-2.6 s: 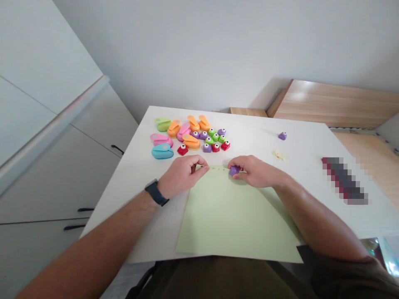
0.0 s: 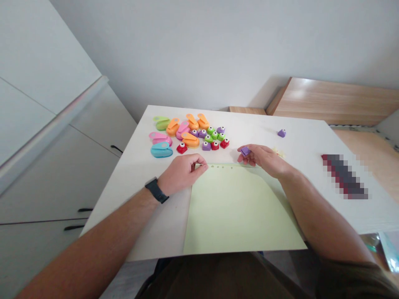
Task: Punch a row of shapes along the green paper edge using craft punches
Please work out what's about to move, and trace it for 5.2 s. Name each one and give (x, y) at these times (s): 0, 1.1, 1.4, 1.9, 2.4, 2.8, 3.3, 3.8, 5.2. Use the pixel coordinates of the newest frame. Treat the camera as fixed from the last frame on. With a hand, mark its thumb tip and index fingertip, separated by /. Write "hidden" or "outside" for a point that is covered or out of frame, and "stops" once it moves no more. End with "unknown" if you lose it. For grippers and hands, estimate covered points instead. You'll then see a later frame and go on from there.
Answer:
light green paper sheet: (237, 208) (239, 210) (241, 215) (242, 219) stops
small purple craft punch: (245, 151) (249, 146) (248, 147) (246, 151) (239, 157) (263, 144) (265, 137) (233, 149) (276, 140)
left hand: (207, 167)/(204, 169) (208, 169)/(205, 171) (208, 174)/(205, 176) stops
right hand: (249, 145)/(240, 155) (254, 139)/(245, 148) (252, 141)/(245, 149) (249, 144)/(241, 153) (242, 153)/(234, 158) (264, 138)/(262, 147) (268, 132)/(262, 140) (237, 147)/(230, 147) (277, 135)/(274, 143)

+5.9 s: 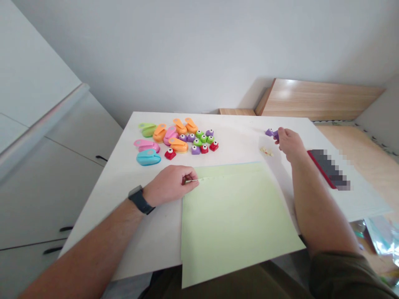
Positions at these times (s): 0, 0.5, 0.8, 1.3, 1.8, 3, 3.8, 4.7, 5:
small red craft punch: (214, 146) (214, 146) (214, 146) (214, 146) (220, 150) (228, 162) (229, 169) (229, 173) (229, 173)
right hand: (280, 128)/(275, 137) (273, 135)/(273, 137) (271, 132)/(272, 131) (216, 146)/(216, 141) (221, 148)/(222, 146) (232, 168)/(226, 158) (231, 175)/(225, 168) (230, 181)/(224, 171) (231, 181)/(225, 172)

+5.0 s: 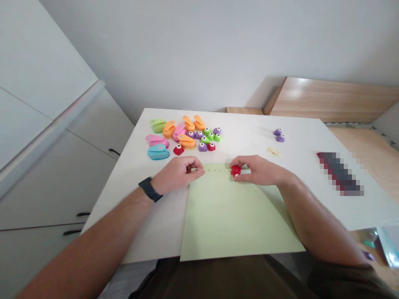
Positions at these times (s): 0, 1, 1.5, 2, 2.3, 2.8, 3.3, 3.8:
right hand: (237, 179)/(232, 170) (237, 177)/(232, 173) (237, 178)/(232, 174) (237, 178)/(233, 174) (237, 177)/(233, 174) (236, 177)/(232, 173) (237, 178)/(232, 173) (243, 170)/(236, 164)

